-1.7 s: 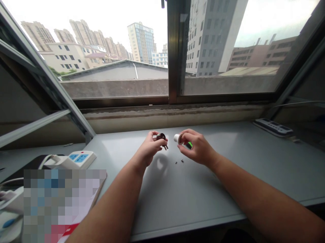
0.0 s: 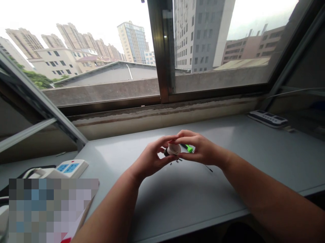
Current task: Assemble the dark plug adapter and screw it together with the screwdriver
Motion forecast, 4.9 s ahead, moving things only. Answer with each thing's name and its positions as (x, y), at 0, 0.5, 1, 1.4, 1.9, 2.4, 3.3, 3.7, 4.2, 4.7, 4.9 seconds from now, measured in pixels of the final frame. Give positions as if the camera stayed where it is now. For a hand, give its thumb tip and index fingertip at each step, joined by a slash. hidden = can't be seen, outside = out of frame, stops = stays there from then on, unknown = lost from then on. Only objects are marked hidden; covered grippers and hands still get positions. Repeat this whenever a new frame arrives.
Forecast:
white round lamp socket: (174, 148) (163, 143) (161, 141) (156, 137) (166, 143) (159, 137) (160, 139) (163, 141) (164, 141) (160, 139) (160, 140)
dark plug adapter: (167, 151) (170, 141) (171, 139) (165, 140) (174, 143) (168, 148) (169, 156) (171, 158) (173, 159) (173, 155) (174, 154)
left hand: (177, 158)/(177, 138) (170, 147)/(167, 142) (171, 147)/(166, 136) (165, 138)/(159, 133) (173, 148)/(171, 136) (170, 140)/(164, 133) (171, 141)/(163, 138) (173, 143)/(166, 141) (175, 145)/(166, 141) (171, 141)/(162, 138) (171, 141)/(163, 138)
right hand: (178, 157)/(170, 146) (185, 153)/(183, 152) (185, 149)/(184, 151) (184, 153)/(183, 154) (178, 162)/(178, 164) (181, 160)/(178, 163) (181, 150)/(180, 148) (173, 153)/(175, 149) (174, 154)/(173, 152) (176, 154)/(173, 154) (175, 155)/(175, 156)

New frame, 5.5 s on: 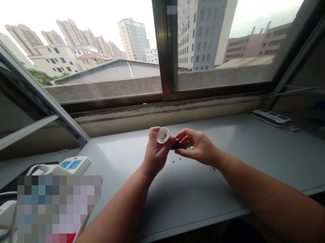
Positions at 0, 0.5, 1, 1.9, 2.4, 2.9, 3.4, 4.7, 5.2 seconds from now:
white round lamp socket: (162, 136) (173, 143) (174, 144) (178, 143) (181, 142) (182, 141) (188, 138) (187, 142) (187, 144)
dark plug adapter: (176, 145) (183, 144) (184, 144) (169, 144) (172, 145) (172, 145) (178, 143) (178, 146) (178, 147)
left hand: (174, 137)/(165, 135) (182, 152)/(174, 140) (182, 154)/(176, 142) (182, 153)/(178, 141) (183, 153)/(178, 141) (183, 150)/(177, 140) (178, 151)/(180, 139) (178, 153)/(178, 142) (180, 154)/(176, 147)
right hand: (176, 154)/(176, 141) (178, 151)/(178, 142) (180, 150)/(181, 142) (180, 155)/(177, 138) (180, 156)/(182, 139) (181, 152)/(183, 136) (188, 149)/(187, 131) (187, 158)/(185, 137) (187, 160)/(185, 139)

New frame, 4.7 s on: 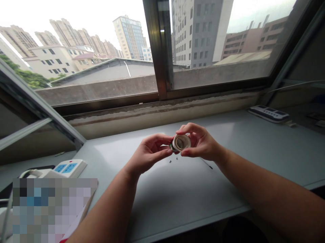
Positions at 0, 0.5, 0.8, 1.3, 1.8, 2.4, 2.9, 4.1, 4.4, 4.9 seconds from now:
white round lamp socket: (181, 142) (181, 144) (178, 143) (174, 142) (166, 139) (165, 141) (164, 143) (163, 139) (162, 141) (158, 143)
dark plug adapter: (173, 146) (173, 148) (185, 137) (180, 137) (169, 132) (169, 136) hidden (169, 140) (167, 142) (164, 146)
left hand: (173, 154)/(173, 143) (175, 155)/(171, 148) (179, 156)/(176, 137) (177, 150)/(176, 137) (170, 145)/(169, 134) (168, 148)/(166, 137) (169, 151)/(166, 139) (168, 145)/(167, 135) (168, 147)/(168, 136) (165, 147)/(167, 138)
right hand: (182, 159)/(180, 137) (182, 162)/(179, 140) (179, 159)/(176, 138) (180, 142)/(180, 124) (180, 157)/(176, 158) (177, 159)/(177, 162) (183, 156)/(180, 156) (183, 147)/(181, 143) (181, 156)/(177, 155) (178, 151)/(178, 153)

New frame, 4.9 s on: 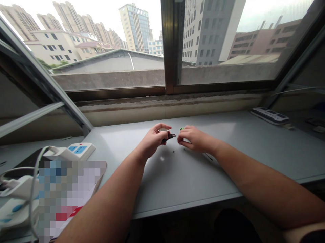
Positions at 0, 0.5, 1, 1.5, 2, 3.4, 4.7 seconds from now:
white round lamp socket: (163, 133) (172, 134) (169, 135) (166, 133) (163, 132) (161, 131) (164, 130)
dark plug adapter: (168, 136) hidden hidden hidden (171, 135) (169, 133) (160, 133)
green and black screwdriver: (182, 129) (182, 129) (182, 129) (195, 125) (197, 113) (198, 113) (204, 110)
small dark screw: (183, 141) (181, 133) (179, 134) hidden hidden hidden (174, 120)
left hand: (169, 137)/(171, 129) (182, 135)/(181, 135) (179, 135)/(178, 136) (176, 132)/(175, 133) (175, 129)/(173, 131) (171, 126)/(170, 129) (174, 131)/(169, 127)
right hand: (181, 142)/(181, 144) (181, 133)/(182, 132) (180, 133)/(186, 130) (193, 124)/(194, 110) (202, 113)/(219, 91) (202, 112)/(222, 91) (206, 107)/(223, 99)

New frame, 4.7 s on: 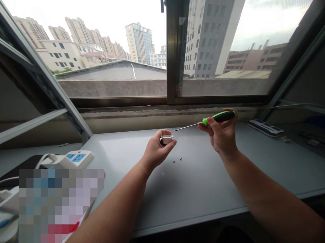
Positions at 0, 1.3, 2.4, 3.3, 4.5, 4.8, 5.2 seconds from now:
white round lamp socket: (167, 139) (165, 141) (159, 138) (166, 141) (176, 149) stops
dark plug adapter: (162, 142) (171, 145) (164, 146) (173, 148) (182, 154) stops
green and black screwdriver: (206, 122) (198, 136) (207, 136) stops
small dark screw: (177, 130) (181, 168) (181, 168) hidden hidden hidden hidden
left hand: (176, 141)/(171, 136) (171, 146)/(168, 135) (166, 141)/(163, 133) (177, 148)/(165, 137) (188, 163)/(175, 147) (188, 164)/(175, 146) (190, 161)/(177, 146)
right hand: (208, 119)/(224, 111) (197, 130)/(204, 126) (182, 167)/(180, 166) (183, 170)/(182, 173) (182, 155)/(182, 155) stops

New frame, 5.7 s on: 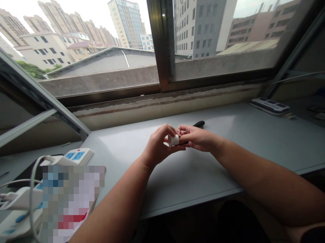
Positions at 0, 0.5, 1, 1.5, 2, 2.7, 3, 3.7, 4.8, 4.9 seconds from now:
white round lamp socket: (173, 140) (169, 137) (166, 132) (170, 134) (173, 136) (173, 132) (174, 134) (165, 126) (166, 134) (163, 133)
dark plug adapter: (182, 142) (177, 136) (175, 135) (180, 133) (182, 133) (181, 131) (182, 130) (171, 129) (170, 128) hidden
green and black screwdriver: (199, 124) (199, 124) (199, 124) (199, 124) (199, 124) (199, 124) (199, 124) (199, 124) (191, 129) (190, 128)
left hand: (186, 150)/(173, 138) (181, 147)/(169, 134) (176, 142)/(170, 126) (174, 142)/(174, 127) (174, 146)/(182, 132) (178, 143)/(179, 127) (179, 144)/(178, 129) (167, 125)/(161, 121) (172, 141)/(170, 130) (168, 140)/(168, 129)
right hand: (176, 143)/(180, 135) (178, 138)/(177, 131) (176, 140)/(175, 133) (177, 141)/(177, 132) (179, 143)/(178, 133) (180, 139)/(179, 131) (179, 139)/(179, 130) (167, 140)/(167, 127) (194, 129)/(189, 124) (194, 130)/(190, 127)

